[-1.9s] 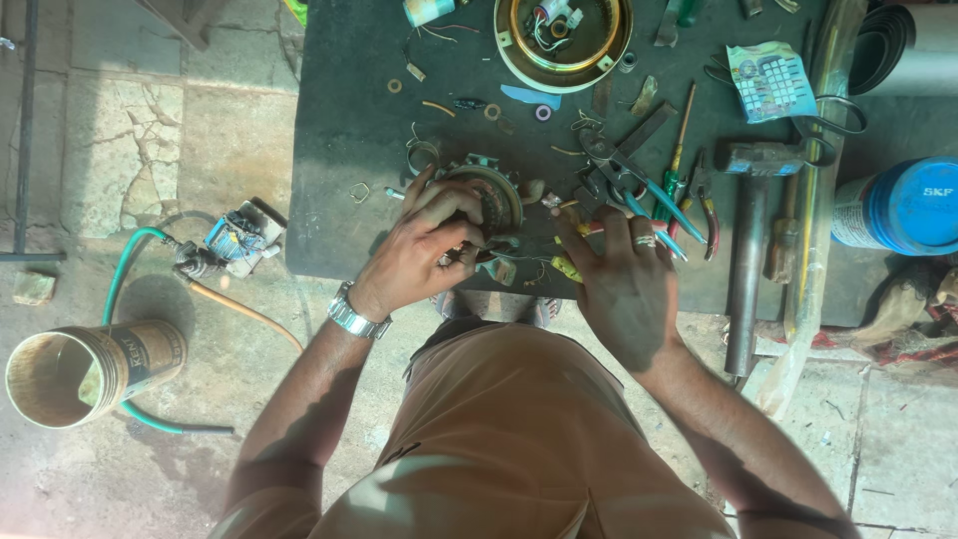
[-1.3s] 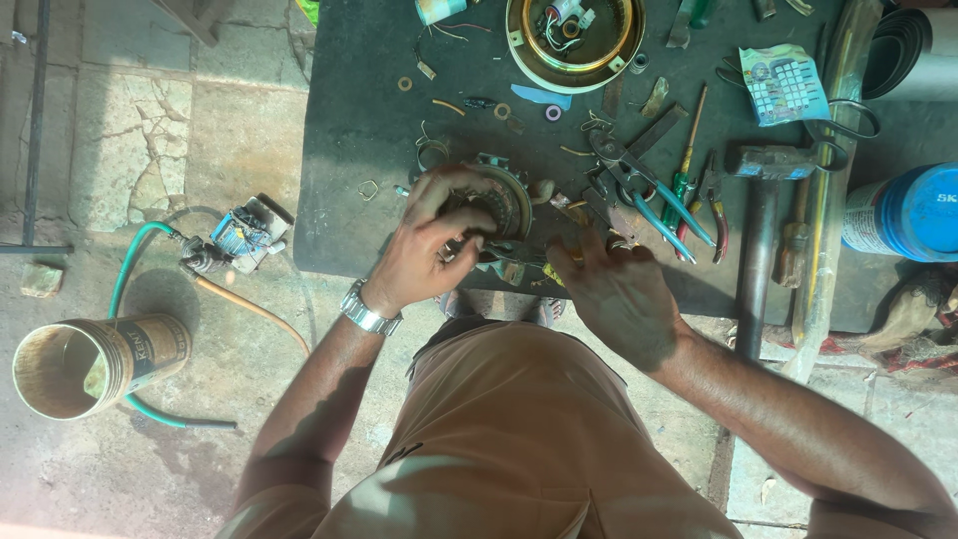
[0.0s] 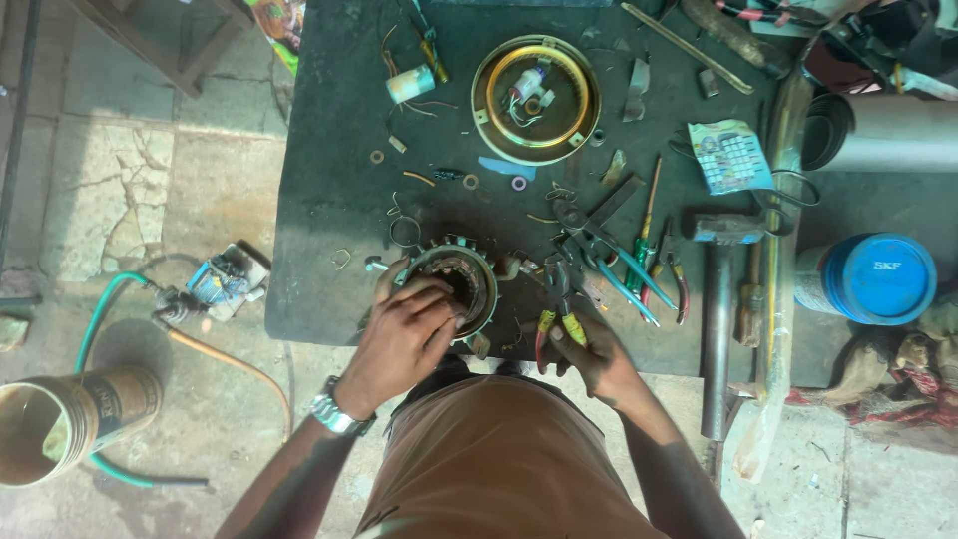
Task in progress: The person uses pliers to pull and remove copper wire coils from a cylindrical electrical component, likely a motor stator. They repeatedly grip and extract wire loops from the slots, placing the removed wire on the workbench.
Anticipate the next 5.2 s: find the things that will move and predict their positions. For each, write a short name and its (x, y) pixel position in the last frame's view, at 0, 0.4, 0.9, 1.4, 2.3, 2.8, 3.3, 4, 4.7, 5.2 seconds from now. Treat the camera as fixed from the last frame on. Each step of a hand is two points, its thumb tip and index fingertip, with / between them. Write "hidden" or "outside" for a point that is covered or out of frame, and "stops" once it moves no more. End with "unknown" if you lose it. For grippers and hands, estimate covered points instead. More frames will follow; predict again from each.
pliers with yellow and red handles: (561, 316) (559, 314) (560, 320) (558, 300) (546, 322) (551, 325) (549, 324) (554, 327) (548, 331) (545, 339)
round motor stator with copper coils: (451, 292) (455, 280) (458, 275) (457, 274) (453, 279) (450, 277) (450, 277) (446, 287) (448, 287) (449, 295)
left hand: (457, 320)/(455, 315) (451, 301)/(461, 302) (452, 304)/(462, 299) (452, 307)/(460, 301) (450, 299)/(455, 302) (453, 297)/(460, 298) (449, 308)/(452, 305) (442, 311)/(446, 307) (451, 321)/(454, 310) (446, 325)/(452, 323)
right hand: (555, 328)/(540, 302) (548, 327)/(531, 314) (546, 331)/(534, 326) (560, 309)/(531, 300) (538, 332)/(544, 298) (543, 337)/(548, 305) (541, 336)/(547, 305) (547, 340)/(557, 308) (540, 342)/(551, 310) (538, 347)/(547, 308)

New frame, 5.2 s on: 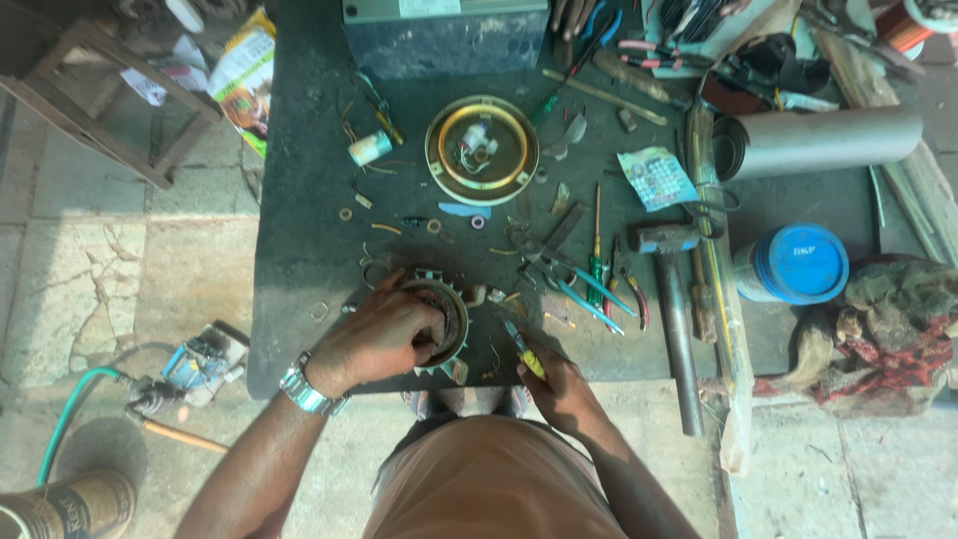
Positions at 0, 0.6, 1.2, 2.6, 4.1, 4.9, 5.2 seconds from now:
pliers with yellow and red handles: (527, 355) (531, 351) (533, 353) (479, 377) (557, 358) (542, 330) (530, 323)
left hand: (430, 348)/(434, 344) (425, 351)/(433, 344) (426, 364)/(425, 343) (418, 345)/(423, 339) (437, 346)/(420, 329) (383, 321)/(389, 312) (410, 383)/(400, 353)
right hand: (522, 364)/(524, 327) (527, 364)/(531, 337) (524, 366)/(529, 338) (514, 408)/(492, 349) (545, 391)/(557, 344) (546, 361)/(544, 319) (535, 352)/(533, 311)

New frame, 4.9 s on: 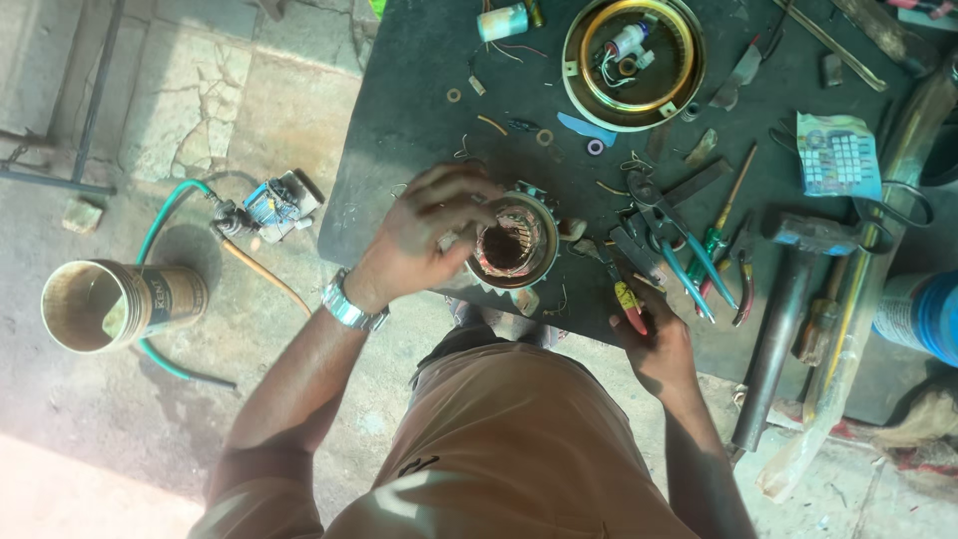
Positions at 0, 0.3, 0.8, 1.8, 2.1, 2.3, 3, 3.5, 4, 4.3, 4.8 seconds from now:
pliers with yellow and red handles: (624, 290) (615, 279) (624, 273) (588, 286) (597, 271) (598, 268) (587, 238) (603, 232) (632, 242) (620, 256) (616, 262)
left hand: (474, 231)/(485, 224) (481, 303)/(481, 269) (487, 298)/(490, 274) (476, 270)/(473, 189) (485, 236)/(472, 175) (485, 234)/(484, 178) (501, 209)/(521, 172) (499, 213)/(519, 177) (523, 238)/(526, 188) (520, 230)/(529, 198) (526, 235)/(519, 222)
right hand: (617, 323)/(631, 280) (609, 310)/(623, 268) (615, 307)/(629, 267) (577, 306)/(583, 276) (597, 295)/(598, 242) (612, 293)/(601, 233) (633, 267)/(609, 199) (640, 258)/(636, 235) (630, 271)/(632, 243) (619, 278)/(617, 234) (620, 285)/(616, 233)

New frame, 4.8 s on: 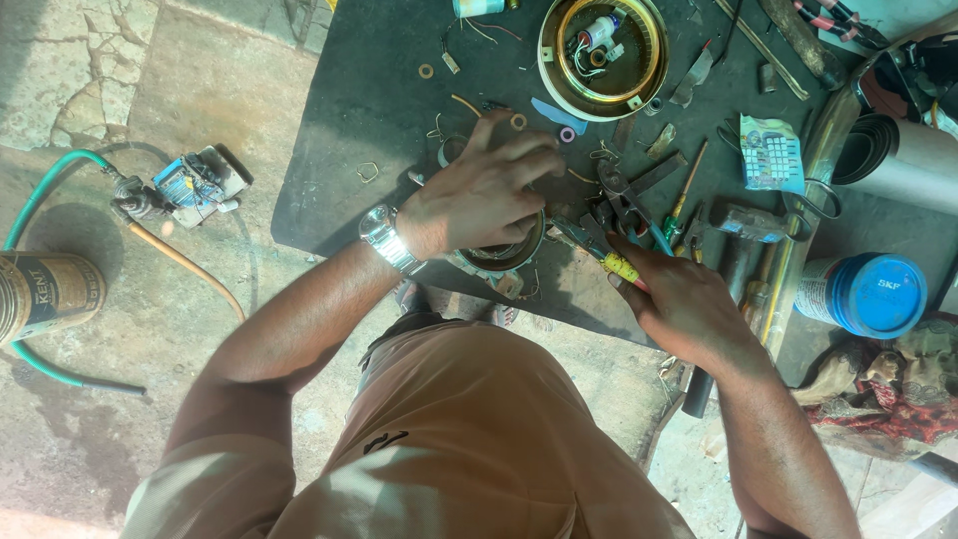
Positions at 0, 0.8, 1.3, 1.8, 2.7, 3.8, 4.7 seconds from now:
pliers with yellow and red handles: (612, 260) (591, 256) (576, 245) (575, 241) (587, 273) (600, 246) (672, 212)
round motor stator with copper coils: (498, 226) (498, 236) (495, 236) (492, 235) (506, 246) (508, 246) (505, 256)
left hand: (521, 234)/(515, 221) (530, 217)/(525, 206) (524, 219)/(516, 208) (521, 213)/(516, 200) (528, 195)/(523, 192) (537, 189)/(531, 175) (535, 207)/(541, 192)
right hand: (617, 282)/(611, 232) (635, 287)/(624, 227) (612, 267)/(611, 213) (629, 274)/(605, 231) (582, 297)/(584, 273) (627, 259)/(621, 236) (655, 229)/(641, 211)

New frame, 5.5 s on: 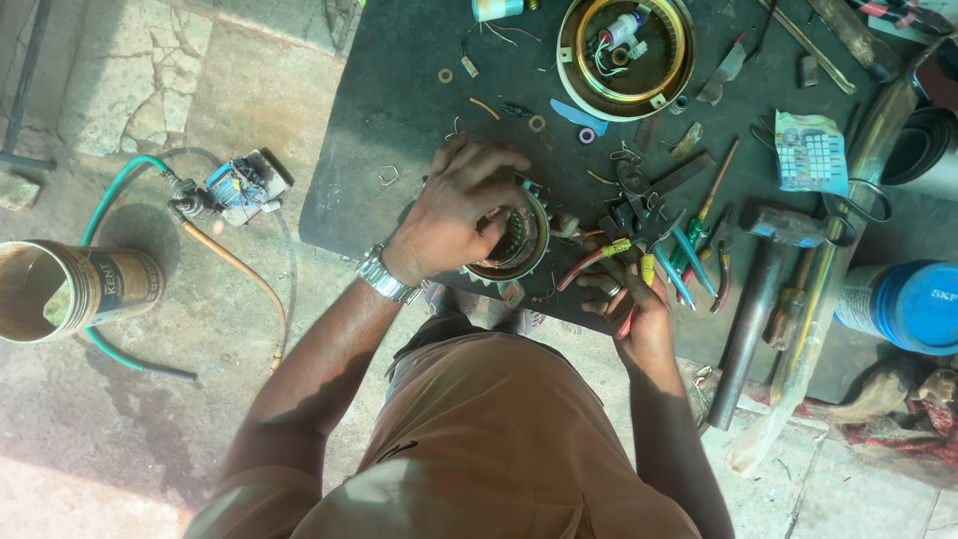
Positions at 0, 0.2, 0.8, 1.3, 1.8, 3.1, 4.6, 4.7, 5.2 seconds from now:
pliers with yellow and red handles: (630, 252) (633, 257) (618, 265) (614, 267) (614, 269) (615, 279) (594, 268) (597, 256) (602, 197)
left hand: (499, 218)/(513, 211) (503, 225)/(506, 222) (515, 216)/(515, 215) (506, 216)/(508, 218) (510, 229)/(510, 221) (538, 217)/(527, 212) (513, 204)/(513, 199) stops
right hand: (635, 267)/(614, 241) (635, 272)/(612, 251) (619, 275)/(596, 257) (614, 276)/(592, 262) (609, 279)/(591, 262) (600, 291)/(593, 287) (609, 292)/(597, 230) (620, 277)/(600, 215) (611, 212)/(586, 174)

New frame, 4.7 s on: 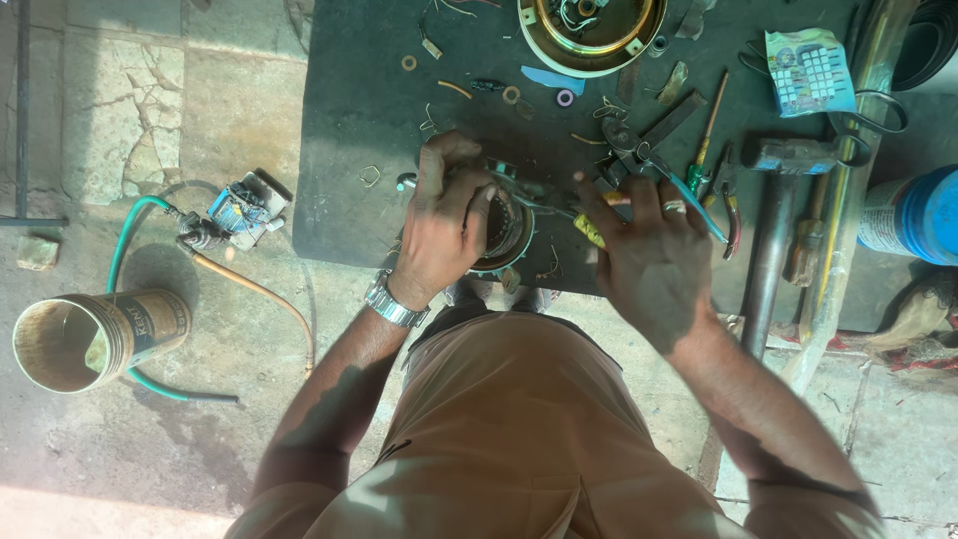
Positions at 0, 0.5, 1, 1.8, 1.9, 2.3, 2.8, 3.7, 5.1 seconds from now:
pliers with yellow and red handles: (585, 225) (579, 164) (577, 191) (609, 202) (607, 210) (590, 239) (617, 230) (608, 234) (556, 160)
left hand: (485, 190)/(486, 183) (485, 194)/(486, 182) (477, 186)/(484, 173) (505, 198)/(499, 183) (505, 195)/(500, 176) (506, 196)/(494, 182) (447, 173)/(459, 157) (471, 185)/(473, 181) (437, 174)/(450, 146)
right hand: (614, 242)/(581, 182) (591, 178)/(557, 142) (618, 197)/(568, 152) (601, 211)/(590, 218) (603, 222)/(588, 224) (581, 254)/(577, 257) (602, 244)/(593, 245) (592, 247)/(587, 244) (608, 165)/(589, 152)

